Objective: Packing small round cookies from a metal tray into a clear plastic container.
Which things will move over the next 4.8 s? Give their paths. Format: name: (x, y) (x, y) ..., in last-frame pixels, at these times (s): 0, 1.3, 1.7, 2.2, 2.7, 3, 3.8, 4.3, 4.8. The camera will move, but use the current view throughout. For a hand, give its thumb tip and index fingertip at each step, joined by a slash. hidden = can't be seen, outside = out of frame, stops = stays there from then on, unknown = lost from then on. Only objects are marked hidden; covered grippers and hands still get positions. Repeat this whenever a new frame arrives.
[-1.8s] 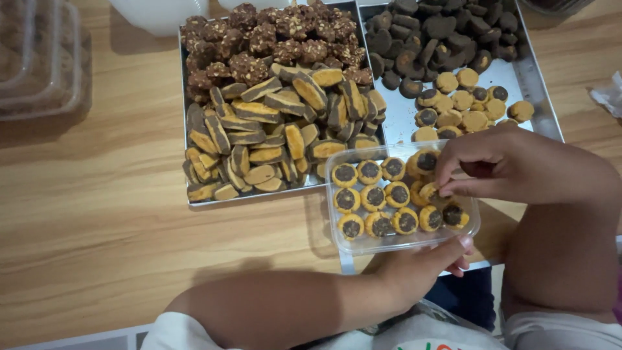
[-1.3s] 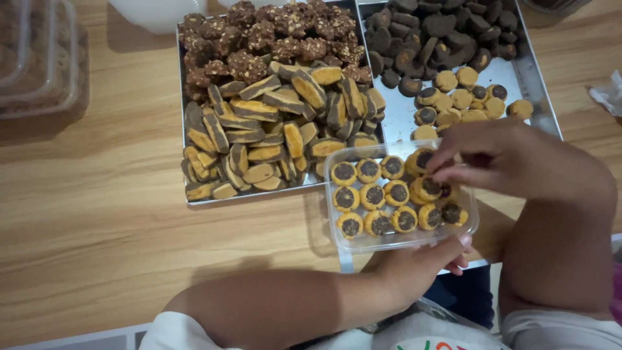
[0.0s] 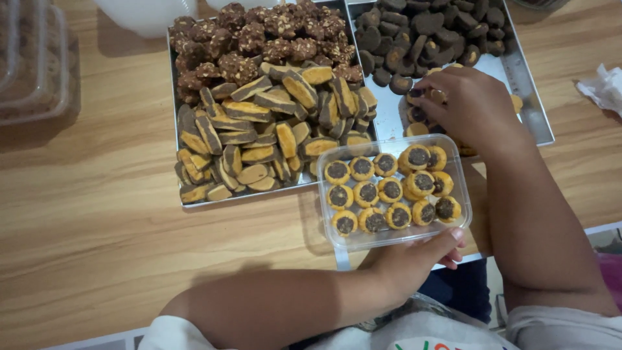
round chocolate-centered cookie: (436, 95) (439, 216) (424, 214) stops
round chocolate-centered cookie: (436, 78) (436, 78) (436, 78) (436, 78) (436, 78) (436, 78) (435, 79) (437, 76) (446, 65)
right hand: (419, 99)/(419, 89) (453, 227)/(426, 210) (438, 221)/(419, 219) (454, 216)/(437, 219) (454, 206)/(445, 211) (459, 224)/(433, 214) (435, 85)/(431, 100) (440, 76)/(450, 98) (452, 70)/(455, 64)

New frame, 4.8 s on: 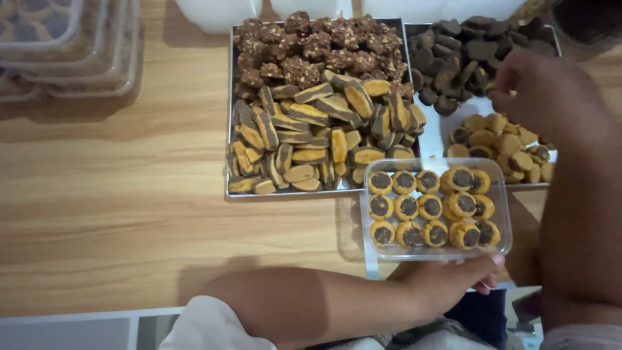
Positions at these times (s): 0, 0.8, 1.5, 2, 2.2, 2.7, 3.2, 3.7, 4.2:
round chocolate-centered cookie: (496, 91) (378, 179) stops
round chocolate-centered cookie: (505, 101) (505, 101) (505, 101) (503, 98) (500, 99) (431, 173) (405, 179) stops
left hand: (496, 253)/(497, 281) (499, 252)/(502, 266) (496, 251)/(497, 280) (496, 248)/(491, 283) (497, 248)/(490, 285) (496, 256)/(498, 278) (499, 254)/(502, 274) (499, 255)/(502, 275) (492, 250)/(493, 273)
right hand: (500, 97)/(503, 91) (392, 188)/(384, 182) (498, 91)/(508, 86) (508, 97)/(519, 96) (511, 99)/(512, 96) (440, 186)/(436, 173) (422, 190)/(418, 183) (424, 197)/(419, 187) (556, 120)/(563, 113)

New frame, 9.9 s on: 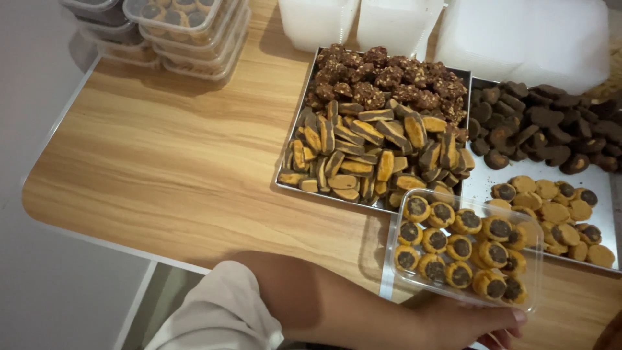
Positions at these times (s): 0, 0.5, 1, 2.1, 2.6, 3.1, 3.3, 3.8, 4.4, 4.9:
clear plastic container: (464, 250) (464, 249) (446, 239) (442, 241) (441, 242) (443, 244) stops
left hand: (524, 311)/(517, 335) (520, 308)/(515, 331) (497, 297)/(503, 321) (490, 299)/(493, 324) (489, 301)/(493, 325) (492, 304)/(496, 328) stops

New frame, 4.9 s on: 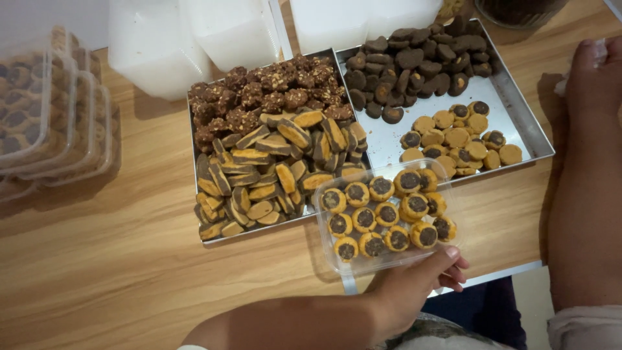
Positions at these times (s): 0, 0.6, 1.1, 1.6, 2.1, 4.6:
crumpled white tissue: (595, 54) (574, 47) (592, 34) (591, 32) (581, 54) (582, 45)
right hand: (591, 39)/(591, 48) (595, 53)/(591, 28) (583, 45)/(595, 45) (597, 38)/(599, 43) (595, 54)/(594, 39) (574, 47)/(578, 40)

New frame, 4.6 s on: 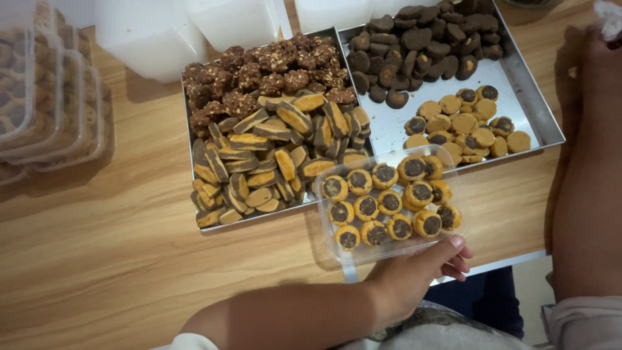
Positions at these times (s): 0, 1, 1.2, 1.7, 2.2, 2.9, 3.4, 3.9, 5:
crumpled white tissue: (609, 18) (576, 33) stops
right hand: (588, 28)/(593, 20) (576, 33)/(578, 45) (575, 35)/(577, 43) (573, 34)/(576, 43) (571, 35)/(575, 44) (570, 35)/(574, 45) (570, 36)/(573, 45) (576, 29)/(578, 44) (586, 34)/(572, 46)

